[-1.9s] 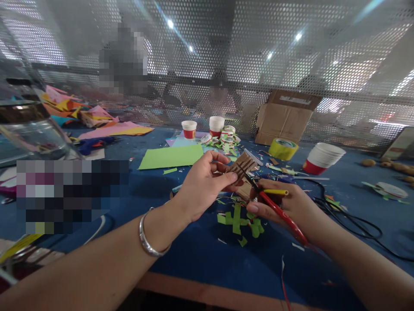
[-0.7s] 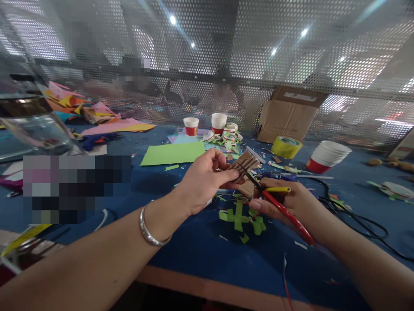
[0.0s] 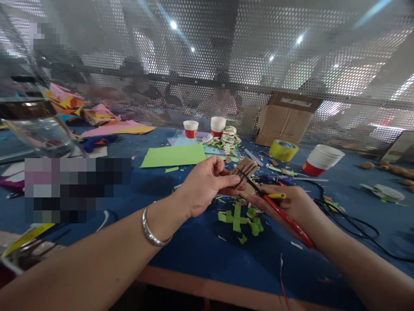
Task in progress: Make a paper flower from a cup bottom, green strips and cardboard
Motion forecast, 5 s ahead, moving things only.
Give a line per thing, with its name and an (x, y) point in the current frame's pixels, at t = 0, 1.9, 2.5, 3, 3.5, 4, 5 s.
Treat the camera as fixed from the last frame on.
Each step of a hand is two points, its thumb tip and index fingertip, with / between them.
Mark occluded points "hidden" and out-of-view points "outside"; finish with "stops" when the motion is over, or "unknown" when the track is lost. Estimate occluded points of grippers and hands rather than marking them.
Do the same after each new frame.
red and yellow scissors: (269, 200) hidden (266, 197) (263, 195) (264, 195) (273, 181) (277, 184)
left hand: (244, 176)/(221, 170) (244, 177)/(221, 175) (241, 177)/(220, 173) (238, 178)/(224, 173) (237, 176)/(224, 171) (241, 175)/(236, 170) (245, 177)/(236, 173)

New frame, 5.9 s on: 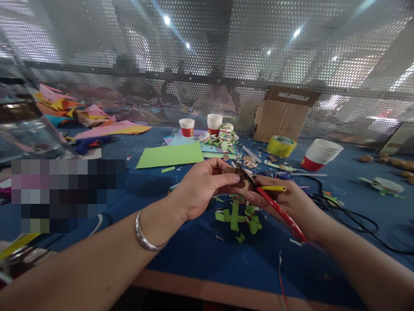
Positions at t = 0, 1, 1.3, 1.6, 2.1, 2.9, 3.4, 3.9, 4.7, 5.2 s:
red and yellow scissors: (265, 193) (262, 193) (262, 193) (264, 193) (268, 195) (274, 186) (279, 186) (284, 180) (263, 192) (265, 193)
small corrugated cardboard piece: (239, 179) (230, 168) (234, 174) (238, 176) (239, 178) (237, 179) (244, 190) (233, 173) (236, 172) (239, 177)
left hand: (240, 176)/(230, 172) (236, 167)/(222, 163) (241, 172)/(226, 168) (241, 174)/(226, 170) (245, 177)/(229, 172) (246, 180)/(234, 159) (255, 197)/(249, 170) (242, 174)/(238, 166) (241, 168)/(228, 168) (244, 176)/(231, 174)
right hand: (245, 198)/(251, 199) (241, 207)/(243, 191) (242, 205)/(239, 183) (243, 205)/(236, 177) (247, 195)/(261, 201) (248, 191)/(256, 188) (249, 191)/(254, 189) (254, 182)/(262, 183) (241, 200)/(247, 191) (243, 198)/(252, 198)

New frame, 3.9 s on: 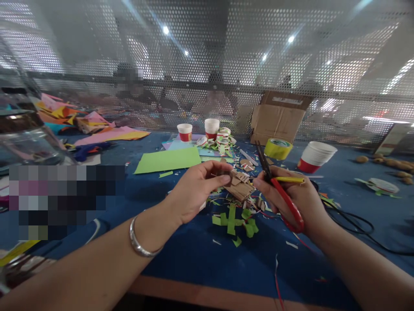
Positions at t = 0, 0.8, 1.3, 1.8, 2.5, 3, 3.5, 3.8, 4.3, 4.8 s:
red and yellow scissors: (276, 183) (256, 195) (257, 196) (258, 198) (257, 197) (263, 197) (293, 216) (309, 227) (307, 216) (376, 211)
small corrugated cardboard piece: (228, 177) (230, 177) (233, 181) (230, 181) (232, 181) (230, 178) (225, 191) (227, 192) (221, 181) (217, 181)
left hand: (236, 178)/(233, 170) (235, 172)/(223, 173) (238, 180)/(226, 178) (235, 182)/(228, 170) (236, 182)/(228, 176) (233, 178)/(223, 169) (230, 192)/(228, 176) (228, 192)/(228, 174) (221, 183)/(226, 176) (217, 185)/(226, 184)
right hand: (248, 185)/(256, 187) (236, 204)/(242, 194) (238, 202)/(246, 202) (241, 198)/(253, 205) (237, 201)/(244, 202) (245, 193)/(258, 202) unknown

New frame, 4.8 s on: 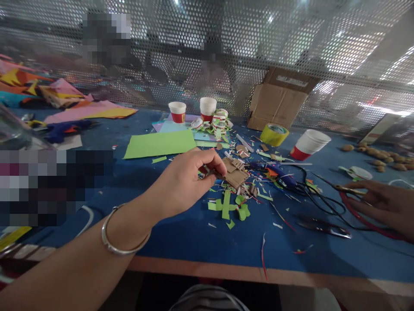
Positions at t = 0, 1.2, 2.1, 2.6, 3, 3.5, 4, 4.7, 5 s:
small corrugated cardboard piece: (215, 172) (233, 175) (212, 152) (214, 152) (214, 149) (217, 153) (224, 160) stops
blue hot glue gun: (283, 177) (283, 177) (283, 177) (280, 172) (295, 158) (328, 126) (310, 147) (284, 170) (284, 169)
left hand: (214, 176)/(224, 176) (227, 181)/(239, 179) (217, 152)/(213, 146) (219, 154)/(213, 150) (218, 152)/(212, 148) (221, 154)/(215, 152) (223, 160)/(222, 153) stops
right hand: (344, 199)/(340, 187) (236, 177)/(242, 186) (283, 163)/(287, 167) (276, 174)/(282, 177) unknown

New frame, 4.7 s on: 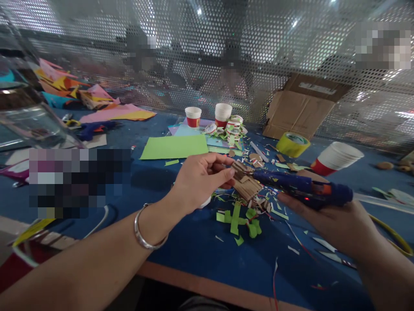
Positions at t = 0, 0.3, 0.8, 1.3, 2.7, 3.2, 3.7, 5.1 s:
small corrugated cardboard piece: (237, 170) (238, 169) (237, 170) (237, 170) (234, 156) (231, 156) (232, 159) (233, 169)
blue hot glue gun: (307, 190) (307, 189) (307, 192) (306, 195) (309, 188) (307, 176) (298, 187) (318, 191)
left hand: (237, 171)/(235, 165) (238, 173)/(236, 166) (238, 171)/(235, 165) (238, 173)/(235, 165) (229, 156)/(226, 153) (225, 158)/(222, 158) (227, 162)/(225, 162) (232, 168)/(224, 170)
right hand: (282, 193)/(281, 191) (283, 195)/(287, 194) (280, 196)/(285, 194) (280, 197)/(289, 198) (282, 191)/(292, 196) (288, 178)/(307, 198) (295, 179)/(313, 191) (244, 213)/(234, 207)

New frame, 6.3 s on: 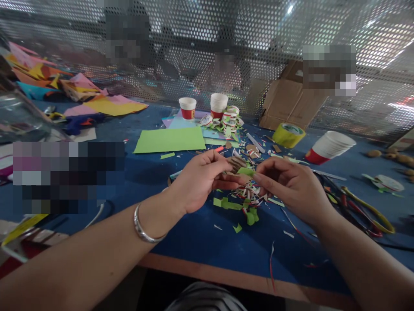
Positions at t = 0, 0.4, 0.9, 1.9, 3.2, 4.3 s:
small corrugated cardboard piece: (237, 162) (237, 161) (239, 163) (238, 161) (241, 167) (247, 187)
green paper strip: (246, 173) (246, 172) (249, 171) (248, 179) (252, 191) (248, 218)
left hand: (235, 165)/(227, 166) (236, 165)/(229, 166) (246, 175)/(242, 161) (242, 166)/(233, 164) (249, 176)/(243, 180) (255, 192)/(255, 178)
right hand: (251, 178)/(256, 179) (250, 178)/(257, 180) (251, 178)/(256, 181) (251, 176)/(251, 181) (249, 182)/(251, 189) (254, 187)/(246, 180)

